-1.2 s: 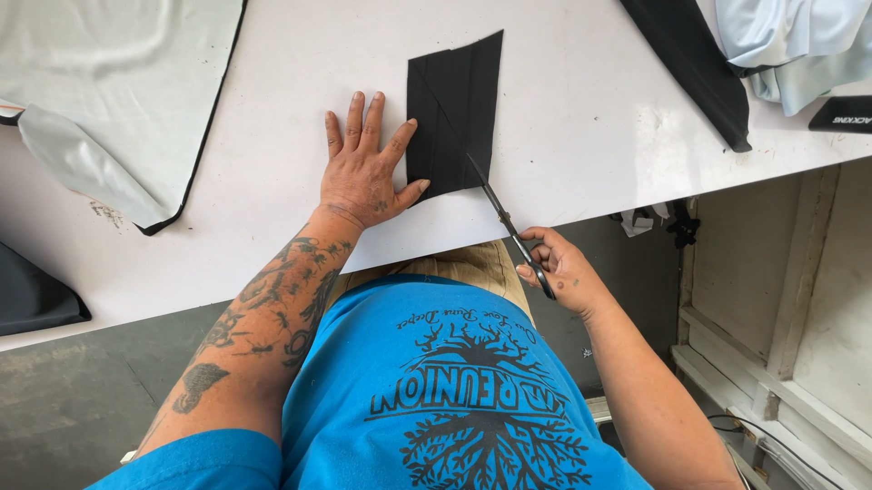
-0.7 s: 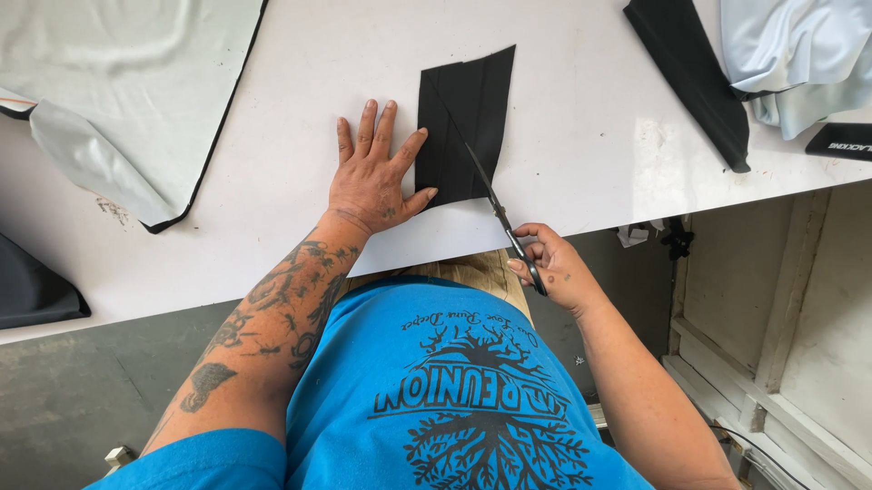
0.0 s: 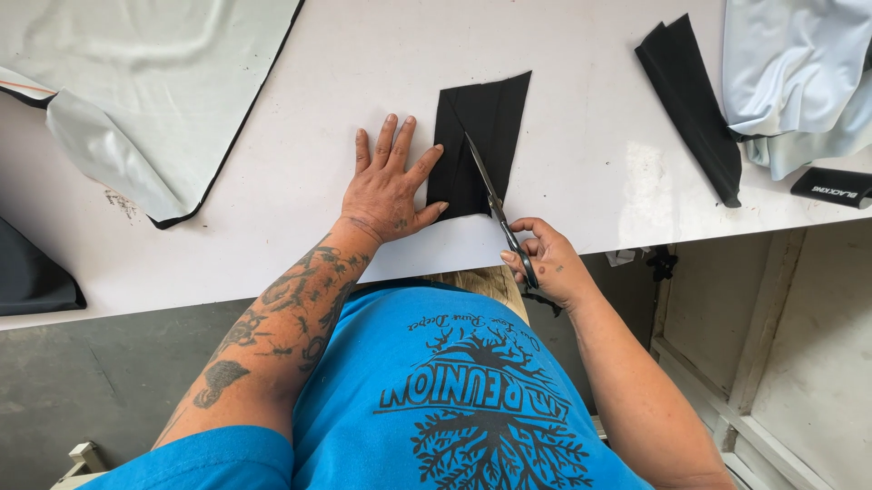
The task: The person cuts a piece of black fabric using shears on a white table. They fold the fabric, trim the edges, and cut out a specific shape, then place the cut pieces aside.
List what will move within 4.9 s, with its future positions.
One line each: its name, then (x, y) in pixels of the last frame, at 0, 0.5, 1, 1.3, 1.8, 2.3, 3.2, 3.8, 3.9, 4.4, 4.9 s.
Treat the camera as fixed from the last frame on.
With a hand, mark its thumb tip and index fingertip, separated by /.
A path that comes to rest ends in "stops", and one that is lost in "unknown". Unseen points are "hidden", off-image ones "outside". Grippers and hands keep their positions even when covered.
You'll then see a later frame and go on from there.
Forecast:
black-handled shears: (496, 204) (486, 176) (475, 156) (588, 153) (620, 167) stops
small black fabric piece: (478, 143) (478, 143) (478, 143) (478, 143) (522, 135) (494, 155) (387, 88) (379, 68) (374, 79) (386, 96) (500, 43)
small black fabric piece: hidden hidden hidden (428, 164) (404, 143) (390, 56) hidden hidden hidden hidden hidden
pale grey fabric panel with green stripe: (143, 88) (143, 88) (143, 88) (143, 88) (143, 88) (143, 88) (143, 88) (143, 88) (143, 88) (143, 88) outside
left hand: (446, 207)/(441, 147) (445, 208)/(441, 148) (445, 209)/(440, 147) (408, 198)/(433, 143) (494, 190)/(490, 163) (439, 126)/(433, 107) (334, 80)/(332, 28) (317, 47)/outside (319, 48)/(322, 36) (318, 64)/(325, 18) (393, 65)/(362, 16)
right hand: (502, 256)/(513, 230) (492, 228)/(505, 201) (483, 211)/(494, 184) (570, 211)/(595, 185) (562, 215)/(577, 190) (494, 185)/(508, 155) (423, 115)/(419, 99) (384, 57)/(388, 21) (372, 52)/(371, 2) (407, 91)/(399, 58) (525, 68)/(511, 50)

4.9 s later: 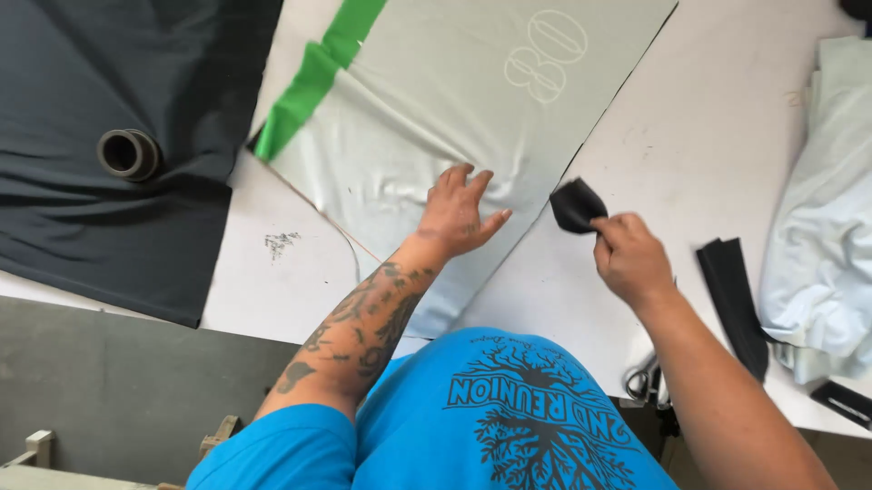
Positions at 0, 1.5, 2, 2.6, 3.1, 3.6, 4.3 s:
small black fabric piece: (578, 206) (452, 156) (452, 156) (452, 156) hidden hidden hidden
pale grey fabric panel with green stripe: (443, 129) (452, 114) (452, 114) (452, 114) (452, 114) (488, 66) (462, 154)
bundle of white and green fabric pieces: (824, 231) (790, 159) outside (420, 121) (441, 160) (521, 93) hidden
right hand: (603, 238)/(595, 224) (814, 251)/(833, 254) outside (540, 222)/(542, 151) (494, 255)/(494, 249) (532, 298)/(514, 287) (526, 217)/(530, 173)

